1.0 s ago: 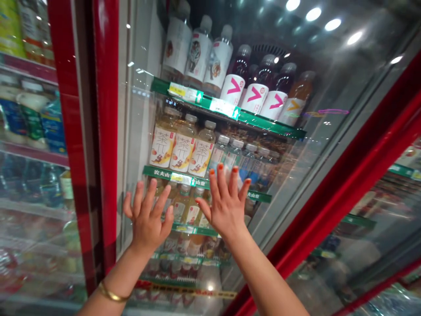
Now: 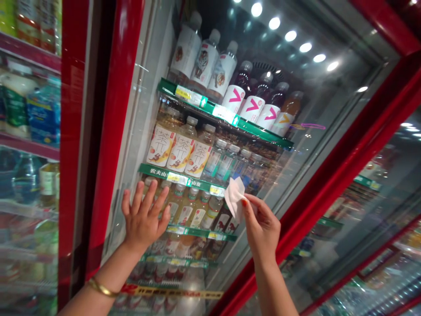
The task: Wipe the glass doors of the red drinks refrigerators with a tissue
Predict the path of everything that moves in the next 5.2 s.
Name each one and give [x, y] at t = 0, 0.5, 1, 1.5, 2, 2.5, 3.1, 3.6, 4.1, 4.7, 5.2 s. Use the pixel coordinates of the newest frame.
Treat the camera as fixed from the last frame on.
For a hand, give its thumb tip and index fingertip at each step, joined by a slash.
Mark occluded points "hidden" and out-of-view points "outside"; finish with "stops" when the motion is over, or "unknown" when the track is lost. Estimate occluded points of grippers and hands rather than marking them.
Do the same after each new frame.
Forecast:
white paper tissue: [236, 197] [246, 182] [258, 184] [263, 175] [281, 179] [258, 173] [240, 140] [251, 117] [181, 114] [209, 173] [226, 185]
left hand: [168, 205]/[167, 189] [171, 205]/[171, 188] [192, 193]/[199, 176] [188, 186]/[190, 165] [189, 188]/[190, 166] [179, 188]/[181, 167] [186, 190]/[175, 166] [182, 190]/[168, 169] [162, 213]/[160, 198] [187, 177]/[195, 152] [204, 180]/[217, 160]
right hand: [242, 200]/[241, 195] [235, 200]/[247, 180] [229, 199]/[254, 177] [229, 190]/[252, 169] [250, 191]/[279, 171] [221, 189]/[242, 163] [202, 175]/[212, 140] [208, 149]/[223, 113] [154, 156]/[142, 123] [189, 198]/[189, 173] [202, 204]/[220, 181]

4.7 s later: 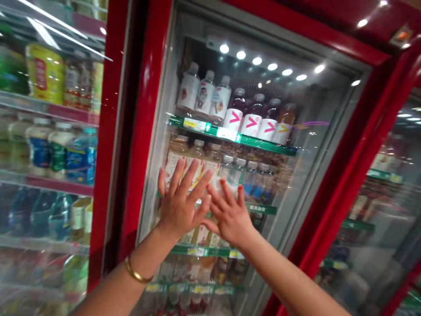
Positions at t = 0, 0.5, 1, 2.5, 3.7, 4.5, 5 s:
white paper tissue: [224, 190] [241, 200] [241, 210] [231, 251] [261, 253] hidden hidden
left hand: [206, 197]/[212, 175] [220, 197]/[231, 178] [216, 198]/[228, 180] [198, 219]/[207, 199] [206, 244]/[220, 230] [226, 259]/[241, 237] [230, 264]/[241, 236]
right hand: [208, 217]/[206, 193] [222, 222]/[236, 197] [218, 233]/[233, 207] [209, 264]/[217, 240] [238, 254]/[259, 248] [250, 275]/[267, 267] [244, 276]/[267, 280]

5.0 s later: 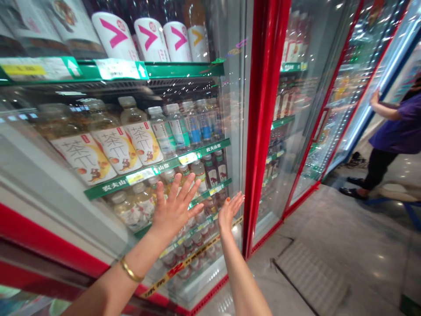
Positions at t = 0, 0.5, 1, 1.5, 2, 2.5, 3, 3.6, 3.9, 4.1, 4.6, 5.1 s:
white paper tissue: hidden hidden hidden [210, 182] [199, 176] [191, 171] [171, 170] [132, 200] [93, 131] [92, 210] hidden hidden
left hand: [203, 205]/[200, 181] [203, 203]/[201, 180] [189, 211]/[192, 194] [159, 223]/[143, 209] [146, 244]/[127, 228] [163, 241]/[133, 226] [157, 230]/[133, 223] [165, 224]/[133, 224] [166, 225]/[136, 228] [167, 227]/[145, 227] [173, 239]/[163, 232] [170, 243]/[161, 233]
right hand: [222, 202]/[237, 193] [217, 208]/[231, 198] [218, 200]/[231, 188] [190, 204]/[196, 185] [178, 199]/[180, 181] [174, 200]/[170, 181] [161, 208]/[144, 196] [147, 224]/[117, 220] [109, 187]/[48, 157] [116, 236]/[71, 226] [130, 253]/[96, 263] [115, 225]/[73, 226]

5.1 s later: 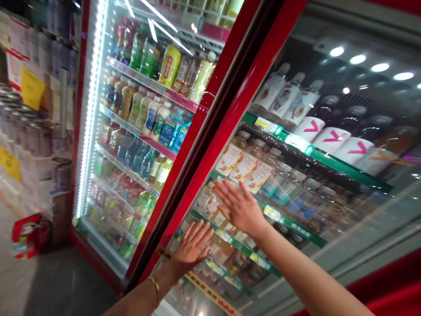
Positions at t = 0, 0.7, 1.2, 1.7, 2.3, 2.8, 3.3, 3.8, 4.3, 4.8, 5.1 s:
white paper tissue: hidden [273, 187] [283, 199] [322, 220] [366, 222] [347, 221] [335, 219] [320, 223] [297, 221] [311, 231] [338, 235]
left hand: [208, 244]/[213, 231] [240, 195]/[249, 179] [246, 196]/[252, 177] [245, 196]/[252, 178] [242, 195]/[252, 178] [243, 195]/[252, 178] [240, 193]/[251, 178] [263, 205]/[284, 193] [283, 213]/[316, 205] [288, 214]/[318, 205] [290, 215]/[318, 205]
right hand: [220, 204]/[214, 186] [259, 196]/[274, 179] [264, 205]/[272, 188] [290, 216]/[310, 202] [316, 217]/[351, 207] [307, 221]/[351, 216] [294, 220]/[338, 214] [290, 226]/[320, 217] [275, 228]/[298, 216] [290, 235]/[315, 225] [311, 235]/[347, 230]

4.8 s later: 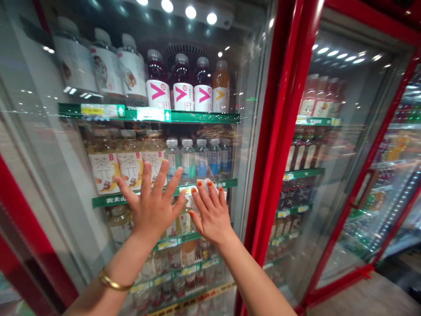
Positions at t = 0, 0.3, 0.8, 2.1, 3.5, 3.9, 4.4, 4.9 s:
white paper tissue: [207, 190] [222, 179] [218, 170] [175, 174] [168, 198] [156, 217] [202, 221] [209, 241]
left hand: [183, 191]/[183, 170] [183, 191]/[182, 170] [141, 207]/[127, 184] [106, 224]/[73, 208] [122, 220]/[80, 206] [120, 221]/[80, 207] [156, 209]/[145, 190] [155, 210]/[143, 191]
right hand: [199, 205]/[200, 186] [211, 192]/[221, 172] [202, 187]/[213, 167] [159, 187]/[164, 157] [160, 207]/[155, 186] [154, 218]/[152, 198] [190, 222]/[201, 206] [197, 238]/[210, 224]

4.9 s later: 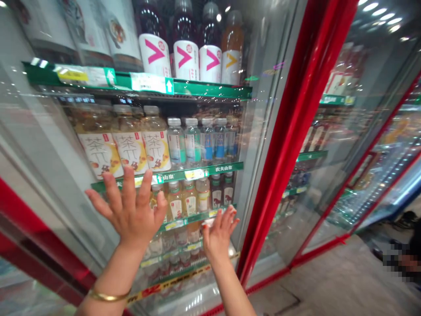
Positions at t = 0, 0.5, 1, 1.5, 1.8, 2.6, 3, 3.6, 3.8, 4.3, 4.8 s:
white paper tissue: [218, 220] [230, 212] [234, 205] [220, 200] [195, 228] [208, 190] [212, 183] [171, 196] [173, 198] [181, 196] [189, 191]
left hand: [162, 193]/[149, 172] [161, 193]/[148, 172] [162, 193]/[149, 172] [163, 195]/[148, 174] [159, 197]/[150, 176] [158, 199]/[149, 178] [158, 196]/[151, 176] [149, 206]/[128, 189] [146, 206]/[127, 189] [136, 206]/[114, 189] [126, 215]/[96, 201]
right hand: [205, 217]/[219, 205] [218, 210]/[241, 201] [221, 209]/[243, 200] [206, 208]/[231, 200] [189, 225]/[205, 212] [201, 199]/[224, 182] [204, 194]/[225, 177] [168, 200]/[172, 175] [168, 206]/[171, 181] [177, 195]/[185, 173] [181, 191]/[194, 167]

